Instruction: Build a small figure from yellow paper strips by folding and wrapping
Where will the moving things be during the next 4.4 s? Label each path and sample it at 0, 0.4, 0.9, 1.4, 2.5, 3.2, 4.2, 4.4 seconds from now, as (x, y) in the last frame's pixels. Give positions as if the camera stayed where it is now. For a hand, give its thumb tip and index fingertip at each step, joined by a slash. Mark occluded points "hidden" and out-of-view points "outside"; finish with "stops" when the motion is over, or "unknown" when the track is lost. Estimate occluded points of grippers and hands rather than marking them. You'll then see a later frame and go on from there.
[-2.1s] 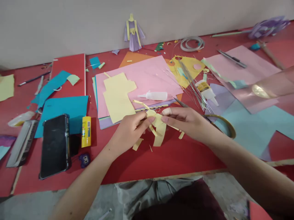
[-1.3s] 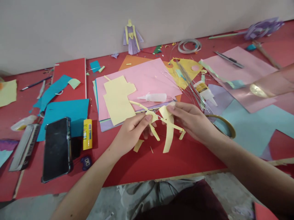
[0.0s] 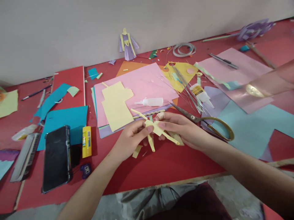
wide yellow paper strip: (169, 131) (168, 130) (167, 127) (167, 131) (164, 134) (166, 135) (166, 136) (167, 138)
right hand: (157, 123)/(157, 123) (157, 123)/(157, 123) (155, 128)/(159, 126) (155, 124)/(158, 127) (154, 124)/(158, 130) (155, 124)/(159, 130) (155, 124)/(161, 131) (156, 124)/(161, 132)

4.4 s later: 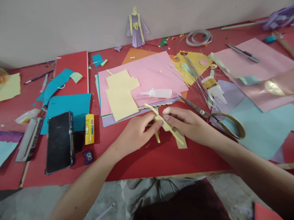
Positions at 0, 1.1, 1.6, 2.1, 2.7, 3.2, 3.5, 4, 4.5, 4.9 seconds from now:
yellow paper stick figure with wire loop: (160, 120) (160, 120) (160, 118) (158, 118) (163, 127) (165, 127) (160, 120) (161, 121) stops
wide yellow paper strip: (174, 130) (175, 130) (177, 121) (176, 125) (184, 117) (178, 121) (176, 123) (176, 130) (175, 128) (172, 130)
left hand: (164, 122)/(156, 128) (164, 122)/(156, 129) (163, 120)/(155, 127) (158, 118)/(156, 126) (163, 129)/(165, 137) (165, 129)/(167, 138) (160, 120)/(161, 128) (159, 120)/(159, 129) (162, 119)/(162, 127) (162, 122)/(160, 131)
right hand: (163, 116)/(168, 124) (164, 115)/(172, 124) (169, 106)/(178, 118) (171, 108)/(183, 123) (182, 96)/(184, 115) (175, 104)/(177, 120) (169, 108)/(170, 116) (164, 115)/(161, 114) (169, 112)/(160, 109) (171, 111)/(159, 115)

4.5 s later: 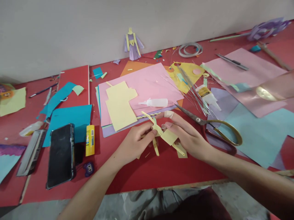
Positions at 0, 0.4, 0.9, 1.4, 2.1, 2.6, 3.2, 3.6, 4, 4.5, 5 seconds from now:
wide yellow paper strip: (171, 138) (168, 140) (168, 141) (168, 141) (165, 136) (165, 137) (167, 139) (166, 138) (168, 141) (167, 139) (164, 138)
left hand: (159, 129)/(160, 137) (159, 132)/(158, 140) (163, 132)/(163, 139) (166, 136)/(162, 141) (160, 130)/(158, 135) (160, 129)/(157, 138) (160, 132)/(157, 139) (161, 130)/(157, 137) (162, 134)/(162, 139) (161, 133)/(160, 137) (159, 131)/(158, 138)

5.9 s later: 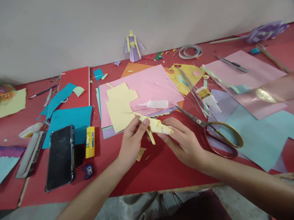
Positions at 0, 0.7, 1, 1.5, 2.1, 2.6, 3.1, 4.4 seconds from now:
yellow paper stick figure with wire loop: (150, 123) (137, 120) (129, 115) (152, 130) (155, 135) (153, 134) (154, 134) (154, 132)
wide yellow paper strip: (157, 126) (149, 125) (155, 121) (176, 127) (183, 144) (167, 144) (166, 144) (164, 138)
left hand: (148, 119)/(149, 128) (134, 115)/(137, 124) (126, 114)/(130, 121) (157, 131)/(155, 140) (160, 136)/(159, 143) (157, 134)/(154, 142) (161, 137)/(153, 139) (159, 134)/(150, 136)
right hand: (160, 134)/(160, 140) (158, 134)/(158, 138) (167, 122)/(165, 123) (174, 111)/(171, 103) (172, 127)/(165, 136) (164, 134)/(165, 137) (161, 135)/(165, 139) (158, 130)/(162, 134)

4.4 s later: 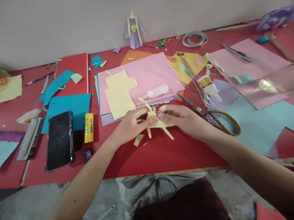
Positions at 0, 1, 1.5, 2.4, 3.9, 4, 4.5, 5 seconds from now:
yellow paper stick figure with wire loop: (153, 117) (152, 116) (152, 115) (149, 111) (141, 106) (141, 106) (144, 106) (145, 108)
wide yellow paper strip: (163, 123) (162, 124) (161, 122) (161, 121) (155, 120) (155, 119) (156, 117) (155, 119)
left hand: (157, 120)/(148, 122) (158, 117)/(144, 123) (160, 117)/(151, 122) (154, 108)/(148, 119) (142, 104)/(143, 107) (142, 104)/(143, 107) (148, 105)/(146, 110) (149, 108)/(143, 116)
right hand: (157, 115)/(161, 120) (157, 115)/(160, 120) (158, 111)/(162, 120) (161, 135)/(161, 132) (157, 127)/(158, 130) (158, 127)/(157, 128) (161, 124)/(159, 124) (161, 124)/(154, 122)

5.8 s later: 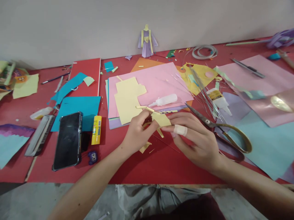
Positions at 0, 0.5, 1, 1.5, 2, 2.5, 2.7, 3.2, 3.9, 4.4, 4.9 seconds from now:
wide yellow paper strip: (164, 121) (165, 119) (167, 117) (166, 118) (164, 119) (164, 122) (165, 121) (175, 117) (168, 135) (165, 141) (166, 122)
left hand: (156, 120)/(156, 123) (160, 123)/(157, 129) (161, 126)/(160, 130) (160, 126)/(159, 129) (158, 125)/(156, 129) (158, 126)/(155, 129) (160, 127)/(156, 130) (162, 119)/(150, 126) (161, 123)/(161, 126) (159, 117)/(153, 124) (160, 118)/(153, 124)
right hand: (174, 132)/(161, 130) (174, 129)/(161, 132) (172, 130)/(162, 130) (173, 129)/(162, 132) (171, 130)/(163, 133) (168, 128)/(164, 119) (170, 127)/(165, 121) (177, 128)/(172, 127) unknown

